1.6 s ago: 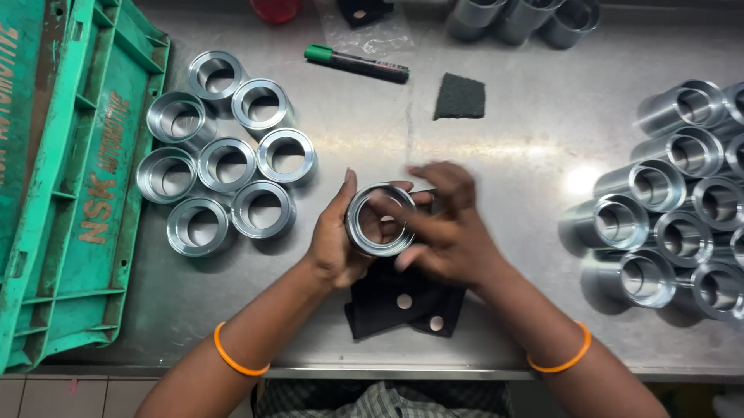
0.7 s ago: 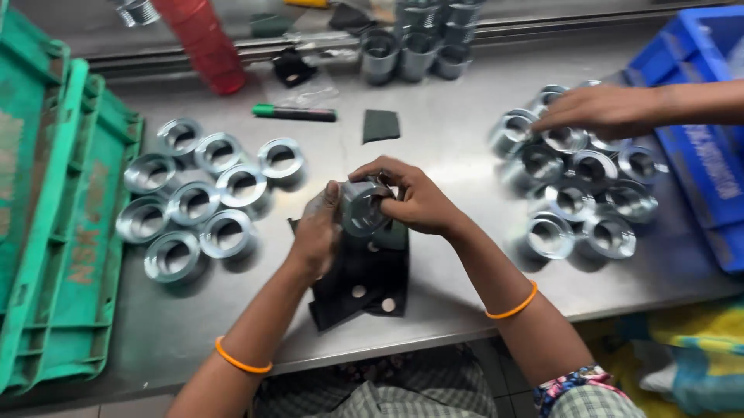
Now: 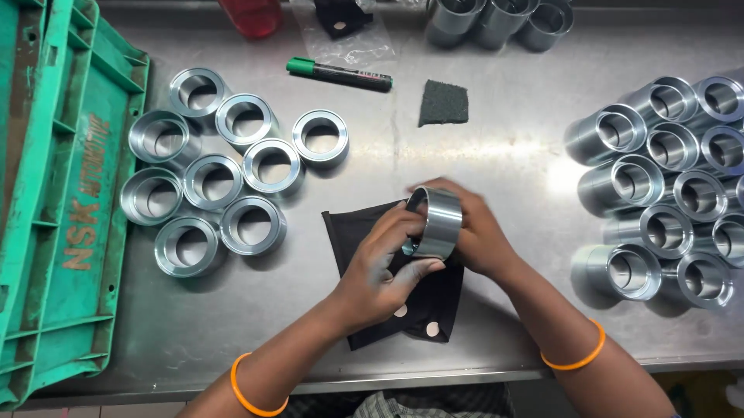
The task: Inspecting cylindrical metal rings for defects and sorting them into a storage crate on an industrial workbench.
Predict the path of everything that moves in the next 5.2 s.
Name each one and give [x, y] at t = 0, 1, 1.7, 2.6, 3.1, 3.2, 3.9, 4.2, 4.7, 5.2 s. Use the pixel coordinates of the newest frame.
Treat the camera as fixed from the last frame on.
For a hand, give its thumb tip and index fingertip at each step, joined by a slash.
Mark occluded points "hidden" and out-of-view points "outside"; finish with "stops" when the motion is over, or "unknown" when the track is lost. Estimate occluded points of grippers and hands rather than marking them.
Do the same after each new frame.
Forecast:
shiny metal ring: [432, 223] [380, 210] [323, 198] [278, 200] stops
shiny metal ring: [613, 131] [613, 131] [613, 131] [443, 233] [428, 230] [425, 233] [429, 227] [429, 226] [405, 220] [372, 233]
black polka-dot cloth: [393, 284] [393, 284] [435, 315] [429, 315] stops
left hand: [442, 269]/[433, 236] [330, 179]/[395, 178] [355, 196]/[328, 176] [392, 212]/[383, 207] [439, 266]/[440, 238] [441, 269]/[439, 239] [441, 273]/[437, 238] [439, 271]/[434, 236] [390, 223]/[409, 221] [329, 186]/[400, 194]
right hand: [421, 215]/[418, 179] [401, 265]/[400, 239] [409, 262]/[419, 270] [464, 214]/[445, 190] [420, 219]/[411, 188] [422, 221]/[413, 194] [424, 221]/[407, 202] [420, 225]/[410, 193] [423, 220]/[411, 185] [401, 258]/[392, 218]

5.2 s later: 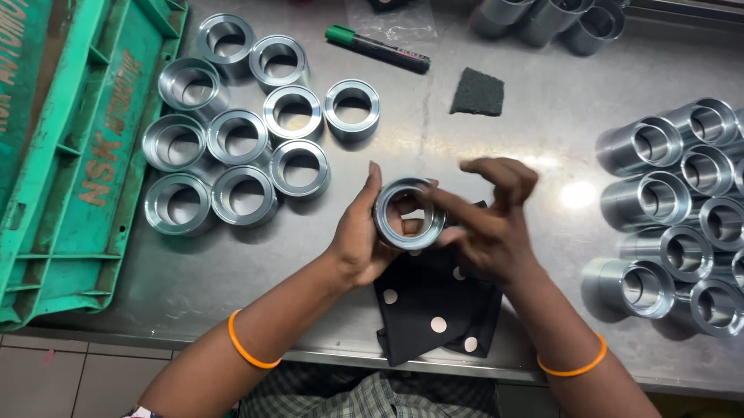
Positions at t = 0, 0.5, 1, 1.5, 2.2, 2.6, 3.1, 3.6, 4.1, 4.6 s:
shiny metal ring: [409, 214] [383, 178] [365, 154] stops
shiny metal ring: [645, 144] [658, 143] [477, 215] [461, 220] [449, 205] [407, 202] [408, 204] [397, 168] [388, 168] [388, 168]
shiny metal ring: [651, 199] [651, 199] [651, 199] [651, 199] [651, 199] [651, 199] [651, 199] [618, 184] [470, 219] [470, 227]
left hand: [363, 164]/[433, 182] [408, 190]/[400, 137] [431, 197]/[449, 194] [467, 266]/[468, 233] [438, 215]/[451, 215] [358, 168]/[419, 171] [433, 196]/[423, 184] [426, 199]/[439, 171] [472, 249]/[468, 229] [475, 261]/[479, 237]
right hand: [427, 245]/[423, 205] [605, 145]/[654, 119] [477, 200]/[477, 164] [447, 213]/[446, 179] [464, 203]/[458, 173] [421, 251]/[416, 215] [502, 197]/[507, 210] [576, 176]/[576, 159] [476, 206]/[464, 176] [467, 211]/[461, 179]

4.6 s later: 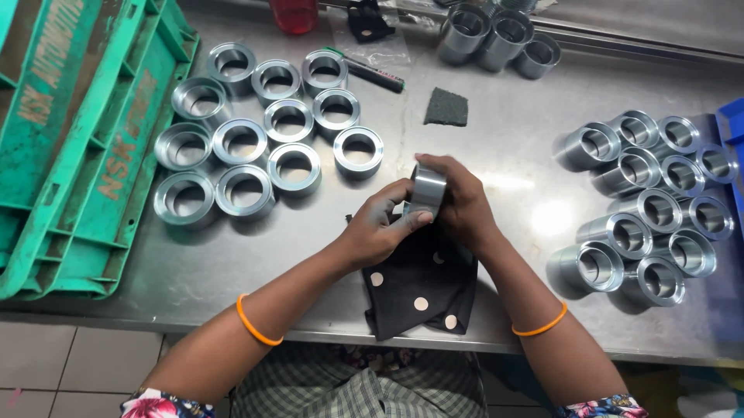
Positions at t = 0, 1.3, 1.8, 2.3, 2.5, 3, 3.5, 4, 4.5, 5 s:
shiny metal ring: [425, 193] [422, 217] [423, 236] [425, 236] [423, 236] [423, 230] [421, 227] [409, 230] [414, 230] [420, 231]
dark green scouring pad: hidden hidden hidden hidden [451, 182] [485, 188] [413, 189] [416, 227] [426, 205] [437, 180]
left hand: [430, 219]/[434, 201] [432, 249]/[426, 233] [435, 255]/[433, 244] [437, 251]/[432, 253] [437, 250]/[431, 252] [435, 265]/[436, 243] [420, 255]/[431, 234] [419, 257]/[432, 240] [420, 254]/[428, 242] [410, 263]/[425, 242]
right hand: [425, 186]/[419, 158] [412, 198]/[414, 168] [427, 183]/[428, 191] [428, 192]/[431, 191] [442, 170]/[448, 175] [507, 142]/[459, 158] [400, 170]/[391, 187] [385, 175]/[378, 185] [376, 186]/[362, 183] [445, 139]/[407, 170]

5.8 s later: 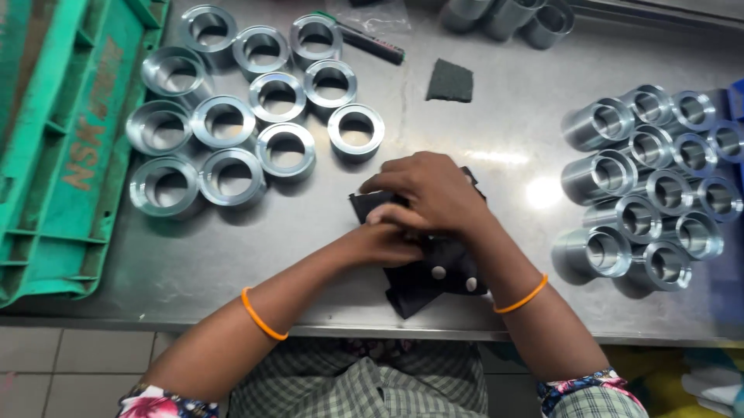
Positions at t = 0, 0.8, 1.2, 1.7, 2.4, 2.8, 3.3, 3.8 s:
shiny metal ring: [285, 151] [285, 151] [285, 151] [285, 151] [285, 151] [283, 165] [281, 187] hidden
shiny metal ring: [330, 84] [330, 84] [330, 84] [330, 84] [330, 84] [330, 84] [188, 2] outside
shiny metal ring: [356, 130] [356, 130] [356, 130] [356, 130] [356, 130] [367, 151] [347, 94] outside
shiny metal ring: hidden [432, 178] [426, 173] [411, 170] [381, 180] [297, 154] [267, 156] hidden
left hand: [417, 257]/[425, 239] [441, 217]/[444, 189] [437, 216]/[437, 191] [407, 177]/[415, 179] [357, 137]/[382, 146] [332, 167]/[306, 128] [301, 167]/[275, 130] outside
right hand: [381, 192]/[379, 180] [432, 169]/[423, 139] [427, 174]/[415, 153] [424, 172]/[415, 142] [372, 239]/[365, 185] [369, 187]/[372, 165] [336, 138]/[341, 114] outside

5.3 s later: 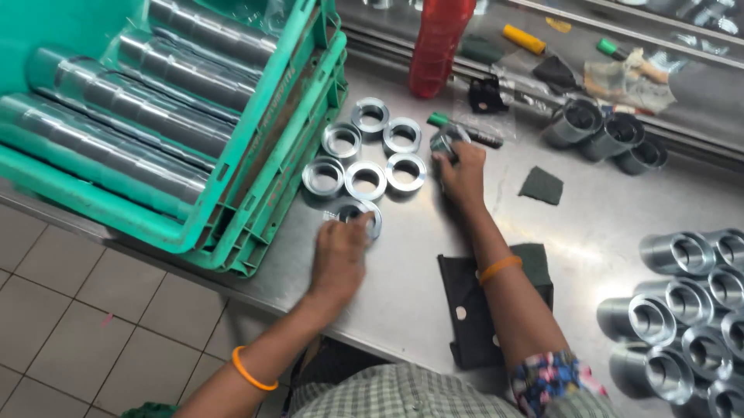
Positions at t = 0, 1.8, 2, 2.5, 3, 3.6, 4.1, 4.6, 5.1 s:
shiny metal ring: [402, 136] [402, 136] [402, 136] [395, 149] [330, 10] hidden hidden hidden hidden
shiny metal ring: [341, 140] [341, 140] [341, 140] [343, 141] [349, 146] [248, 18] hidden hidden hidden
shiny metal ring: [365, 181] [372, 185] [392, 200] [398, 134] outside hidden hidden hidden hidden
shiny metal ring: [324, 176] [324, 176] [323, 179] [337, 155] [349, 142] outside hidden hidden hidden
shiny metal ring: [639, 319] [639, 319] [639, 319] [639, 319] hidden hidden hidden [641, 259] [518, 254]
right hand: [436, 157]/[448, 150] [378, 205]/[381, 176] [392, 224]/[395, 209] [393, 164]/[398, 147] [337, 44]/outside [273, 43]/[266, 20] [619, 228]/[631, 219] [601, 248]/[614, 231] [524, 252]/[516, 222]

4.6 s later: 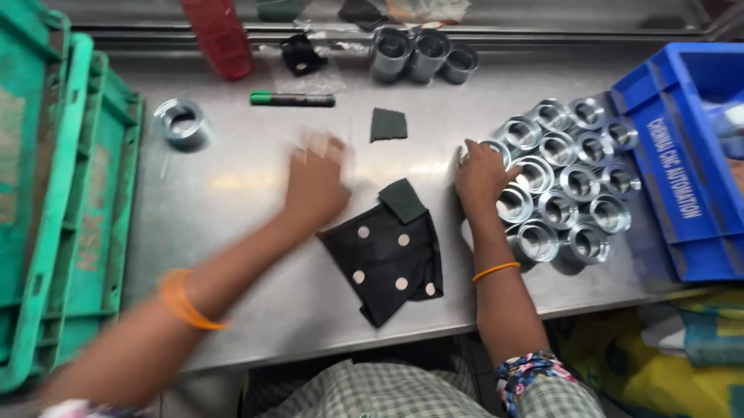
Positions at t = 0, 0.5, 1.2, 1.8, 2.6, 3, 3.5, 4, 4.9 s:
shiny metal ring: [488, 159] [369, 202] [361, 192] [341, 187] [277, 177] [226, 182] stops
shiny metal ring: hidden hidden hidden hidden [496, 147] [433, 157] [373, 199] [372, 198] [367, 198]
left hand: [355, 184]/[334, 145] [359, 207]/[361, 196] [371, 225]/[372, 206] [308, 177]/[342, 180] [300, 182]/[288, 162] [340, 191]/[336, 170] [380, 228]/[379, 211] [382, 233]/[382, 213] [371, 225]/[381, 212]
right hand: [464, 161]/[470, 141] [385, 195]/[365, 170] [363, 191]/[353, 169] [352, 201]/[350, 186] [432, 158]/[444, 141] [438, 162]/[432, 137] [373, 194]/[362, 174] [376, 201]/[362, 182] [379, 199]/[365, 170]

